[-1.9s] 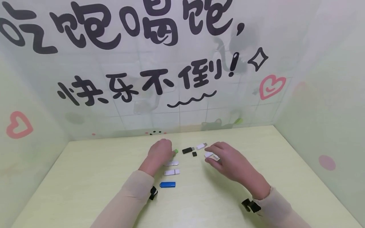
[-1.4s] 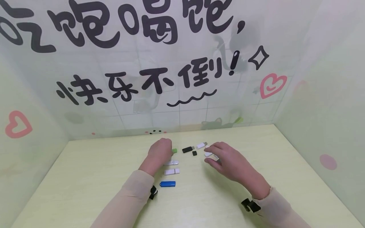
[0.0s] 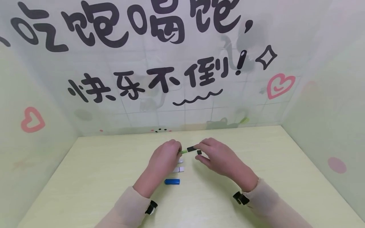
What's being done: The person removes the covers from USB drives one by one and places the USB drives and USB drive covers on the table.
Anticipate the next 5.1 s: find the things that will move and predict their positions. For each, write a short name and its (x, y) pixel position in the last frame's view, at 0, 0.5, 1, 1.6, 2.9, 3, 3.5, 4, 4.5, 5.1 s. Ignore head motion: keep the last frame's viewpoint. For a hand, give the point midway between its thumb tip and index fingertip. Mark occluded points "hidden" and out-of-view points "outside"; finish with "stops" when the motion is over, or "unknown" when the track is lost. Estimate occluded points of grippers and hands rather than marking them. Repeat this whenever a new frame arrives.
green USB drive: (182, 153) (185, 161) (187, 162) (185, 163) hidden hidden (186, 163) (183, 159) (182, 158) (192, 154)
green USB cap: (186, 151) (189, 160) (190, 162) (189, 163) hidden hidden hidden hidden (200, 155) (208, 155)
left hand: (175, 154) (178, 162) (180, 164) (180, 164) (180, 167) (180, 166) (179, 166) (175, 163) (174, 161) (184, 156)
right hand: (190, 154) (183, 159) (183, 164) (184, 165) (185, 168) (185, 167) (185, 166) (188, 162) (192, 159) (203, 159)

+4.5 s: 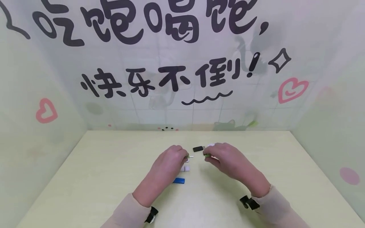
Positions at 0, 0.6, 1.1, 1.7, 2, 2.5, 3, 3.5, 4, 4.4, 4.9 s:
green USB drive: (189, 157) (199, 154) (204, 155) (208, 158) (208, 158) (209, 158) (208, 159) stops
green USB cap: (208, 156) (216, 156) (222, 158) (223, 159) (223, 159) hidden hidden hidden hidden hidden hidden
left hand: (181, 160) (191, 156) (196, 155) (200, 157) (199, 158) (198, 158) (198, 156) (192, 155) (179, 156) (170, 158) (167, 160)
right hand: (200, 159) (210, 160) (215, 161) (216, 162) (216, 162) (216, 162) (215, 162) (212, 162) (211, 162) stops

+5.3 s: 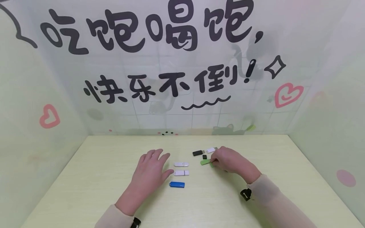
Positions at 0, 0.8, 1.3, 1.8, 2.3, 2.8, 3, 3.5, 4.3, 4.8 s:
white USB drive: (180, 164) (180, 164) (180, 164) (180, 164) (180, 164) (185, 163) (185, 162) (185, 162) (189, 158) (194, 162)
white USB cap: (186, 164) (186, 164) (186, 164) (186, 164) (186, 164) (187, 163) (187, 163) (187, 162) (192, 159) (197, 162)
right hand: (208, 165) (208, 164) (205, 160) (203, 158) (200, 158) (201, 158) (200, 159) (201, 159) (195, 160) (193, 163)

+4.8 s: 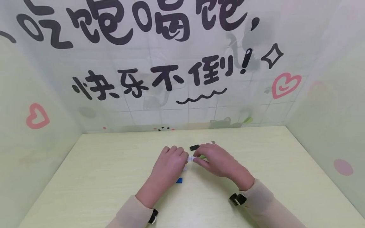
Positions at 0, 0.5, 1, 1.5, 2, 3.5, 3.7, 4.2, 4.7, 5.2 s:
right hand: (189, 159) (189, 161) (188, 162) (187, 163) (188, 163) (192, 167) stops

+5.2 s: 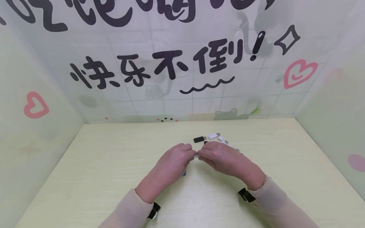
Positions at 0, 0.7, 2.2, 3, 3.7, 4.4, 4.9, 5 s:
white USB drive: (195, 156) (195, 158) (200, 152) (213, 156) (218, 159) (218, 159) (215, 160) (215, 160)
white USB cap: (198, 156) hidden (213, 153) (226, 157) (229, 160) (229, 160) hidden hidden
left hand: (188, 158) (188, 159) (194, 152) (205, 155) (209, 156) (210, 158) (207, 154) (205, 153)
right hand: (194, 159) (195, 160) (209, 156) (221, 159) (224, 162) stops

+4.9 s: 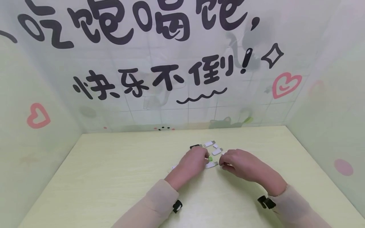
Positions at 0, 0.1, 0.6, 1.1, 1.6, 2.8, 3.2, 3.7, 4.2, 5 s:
white USB drive with dark stripe: (173, 168) (173, 168) (173, 168) (173, 168) (173, 168) (173, 168) (173, 168) (182, 168) (181, 169) (187, 158)
left hand: (202, 160) (200, 159) (188, 160) (170, 161) (159, 160) (169, 160) (175, 163) (174, 168) (174, 168) (180, 159)
right hand: (218, 168) (217, 168) (214, 168) (213, 169) (214, 169) (209, 166) (202, 163) (196, 163) (195, 163) (190, 158)

